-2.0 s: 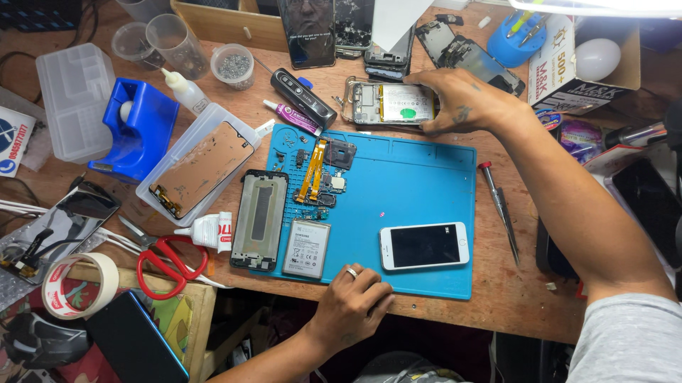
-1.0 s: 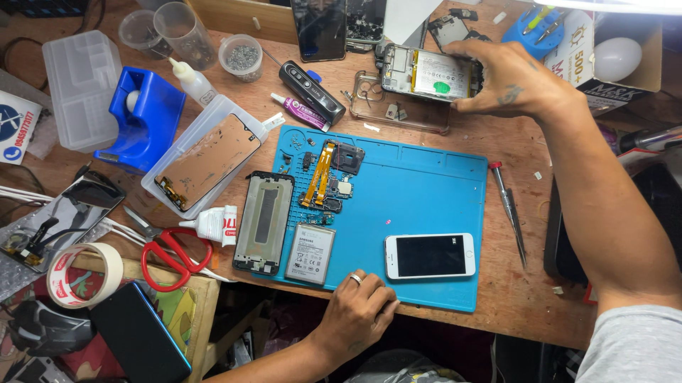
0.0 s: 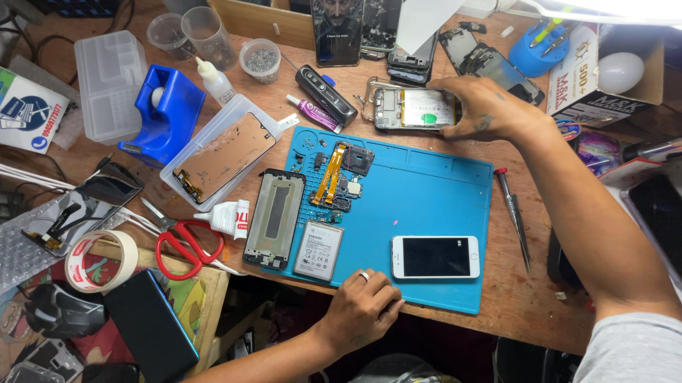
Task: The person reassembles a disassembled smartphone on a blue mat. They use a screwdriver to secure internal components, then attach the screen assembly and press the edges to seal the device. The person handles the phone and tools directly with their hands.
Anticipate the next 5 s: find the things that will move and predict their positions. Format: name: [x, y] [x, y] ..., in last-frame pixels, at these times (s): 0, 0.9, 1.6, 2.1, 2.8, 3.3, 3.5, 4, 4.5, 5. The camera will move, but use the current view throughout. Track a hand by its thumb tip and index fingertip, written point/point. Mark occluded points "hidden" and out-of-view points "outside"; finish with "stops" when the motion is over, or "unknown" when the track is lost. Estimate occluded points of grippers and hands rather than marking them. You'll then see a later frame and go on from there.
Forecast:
opened phone with white battery and green sticker: [417, 109] [417, 110] [454, 115] [437, 114] stops
dark screen assembly with metal backplate: [501, 74] [501, 74] [501, 74] [501, 74] [498, 79] [499, 82] [500, 83] [531, 58] [502, 85] [504, 91]
right hand: [443, 135]/[434, 82] [429, 139]/[431, 79] [465, 150]/[470, 90] [447, 147]/[450, 90] [492, 111]/[515, 64] [491, 109]/[523, 64] [490, 109]/[524, 67] [522, 75]/[553, 45] [488, 106]/[524, 81] [505, 121]/[538, 83]

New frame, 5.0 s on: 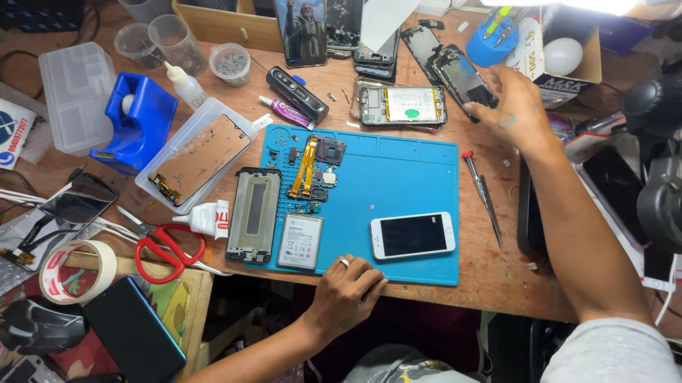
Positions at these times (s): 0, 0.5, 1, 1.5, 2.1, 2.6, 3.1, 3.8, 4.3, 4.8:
white iPhone: [412, 235] [412, 235] [412, 235] [419, 236] [423, 218] [423, 213] [425, 214] [425, 220] [424, 222] [417, 220]
left hand: [383, 281]/[375, 280] [384, 280]/[377, 279] [404, 269]/[395, 210] [409, 264]/[393, 219] [413, 232]/[369, 183] [388, 216]/[390, 200] [386, 204]/[392, 212] [386, 204]/[392, 219] [382, 204]/[394, 221] [377, 204]/[386, 223]
right hand: [466, 107]/[493, 70] [464, 181]/[475, 160] [478, 186]/[482, 155] [455, 211]/[460, 170] [432, 242]/[426, 190] [431, 237]/[430, 191] [436, 239]/[433, 191] [437, 245]/[430, 197] [435, 248]/[427, 198] [425, 247]/[418, 195]

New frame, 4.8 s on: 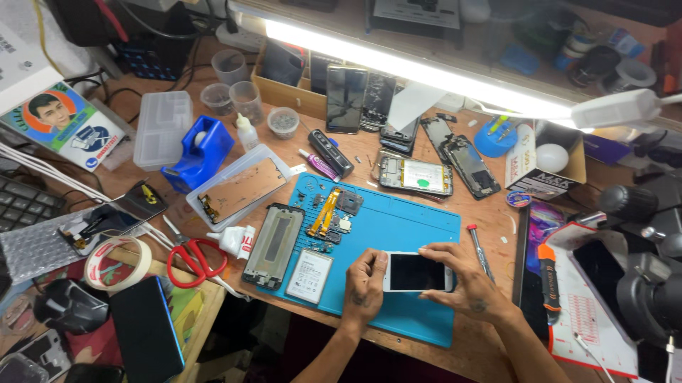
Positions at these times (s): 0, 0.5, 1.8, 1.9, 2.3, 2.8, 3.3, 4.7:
white iPhone: [417, 272] [419, 278] [413, 275] [414, 277] [408, 270] [413, 251] [406, 249] [406, 253]
left hand: [383, 251]/[389, 271] [385, 254]/[395, 269] [382, 257]/[385, 263] [382, 257]/[385, 263] [375, 254]/[379, 262] [404, 266]/[389, 248] stops
right hand: [422, 301]/[420, 251] [434, 263]/[425, 264] [439, 252]/[431, 270] [441, 253]/[435, 272] [439, 256]/[421, 262] [439, 250]/[428, 260] [439, 252]/[426, 258] [478, 246]/[492, 232]

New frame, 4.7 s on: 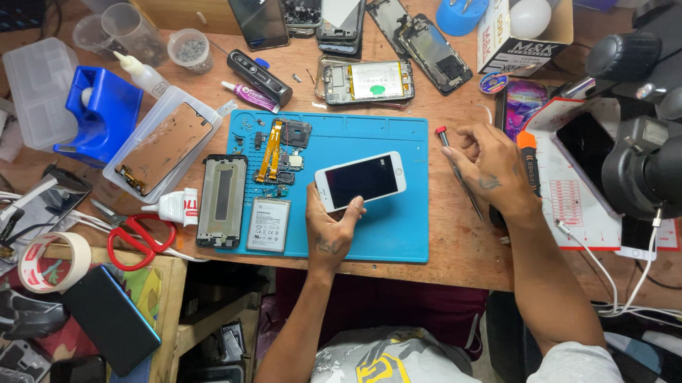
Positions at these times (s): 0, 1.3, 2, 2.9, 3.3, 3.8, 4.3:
white iPhone: [360, 181] [374, 195] [427, 119] [458, 124] stops
precision screwdriver with red cap: [452, 157] [447, 175] [538, 116] [503, 127] [493, 129] [487, 133] [483, 133]
left hand: [361, 197]/[342, 183] [370, 206]/[358, 191] [419, 124]/[407, 115] [441, 114]/[439, 84] [450, 120]/[432, 91] [449, 119]/[430, 98] [448, 125]/[425, 95]
right hand: [445, 152]/[460, 132] [436, 172]/[452, 171] [522, 103]/[521, 121] [488, 121]/[492, 121] [476, 126]/[482, 121] [470, 128]/[478, 121] [467, 130]/[475, 123]

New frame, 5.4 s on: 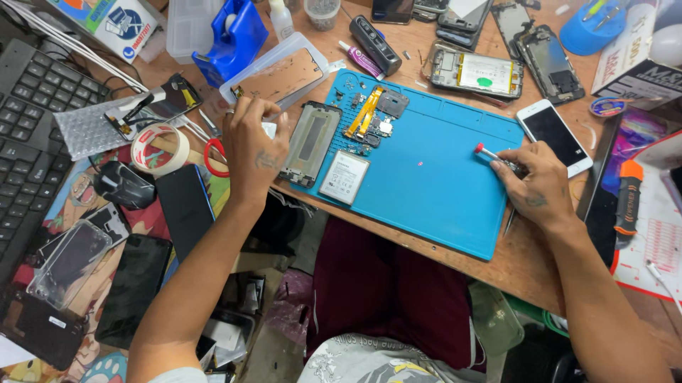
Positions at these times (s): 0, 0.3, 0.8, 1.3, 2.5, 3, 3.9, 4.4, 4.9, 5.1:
precision screwdriver with red cap: [502, 161] [497, 159] [500, 162] [501, 159] hidden hidden hidden [490, 149] [490, 149] hidden
copper-backed phone display panel: [278, 80] [278, 80] [278, 78] [280, 76] [482, 161] [480, 159] [510, 137] [516, 139] [479, 146] [478, 153]
black and grey phone midframe: [311, 144] [311, 144] [311, 144] [311, 144] [314, 142] [313, 142] [432, 151] [434, 147] [434, 151] [440, 151]
left hand: [286, 118]/[277, 117] [302, 128]/[295, 117] [293, 98]/[267, 53] [297, 93]/[269, 52] [332, 127]/[309, 107] [334, 147]/[299, 109] [457, 142]/[414, 122] [433, 132]/[425, 131] [438, 143]/[428, 137] [444, 145]/[433, 137]
right hand: [494, 164]/[500, 153] [490, 167]/[494, 151] [493, 170]/[497, 153] [492, 170]/[500, 148] [495, 199]/[474, 152] [487, 195]/[473, 151] [549, 157]/[500, 131] [509, 178]/[512, 129] [465, 200]/[485, 140] [466, 203]/[484, 141]

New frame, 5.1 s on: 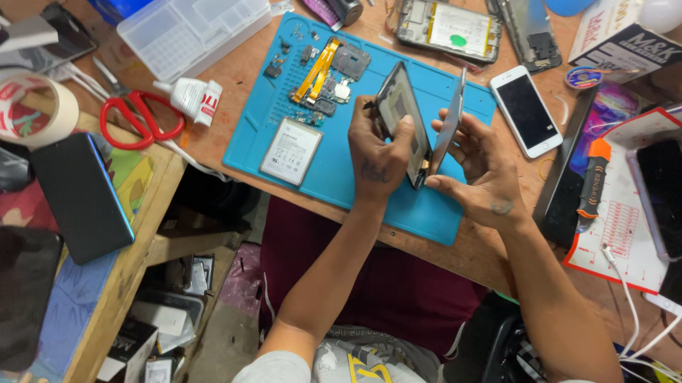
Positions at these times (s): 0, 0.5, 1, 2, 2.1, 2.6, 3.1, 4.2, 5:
copper-backed phone display panel: [448, 128] [438, 131] [456, 125] [448, 121] [449, 120] [453, 120] [442, 127] [401, 118] [400, 120]
black and grey phone midframe: [404, 123] [407, 117] [417, 119] [426, 126] [426, 125] [446, 124] [427, 125] [397, 123] [396, 125]
left hand: [409, 116]/[396, 106] [409, 120]/[395, 99] [420, 127]/[403, 112] [437, 146]/[414, 91] [437, 151]/[414, 81] [442, 183]/[436, 91] [436, 172]/[429, 91] [401, 127]/[402, 96] [390, 129]/[404, 92]
right hand: [431, 186]/[455, 113] [424, 191]/[448, 119] [434, 187]/[462, 113] [425, 185]/[455, 113] [426, 184]/[456, 112] [435, 178]/[462, 107] [433, 189]/[457, 113] [457, 149]/[450, 120] [454, 155]/[437, 136]

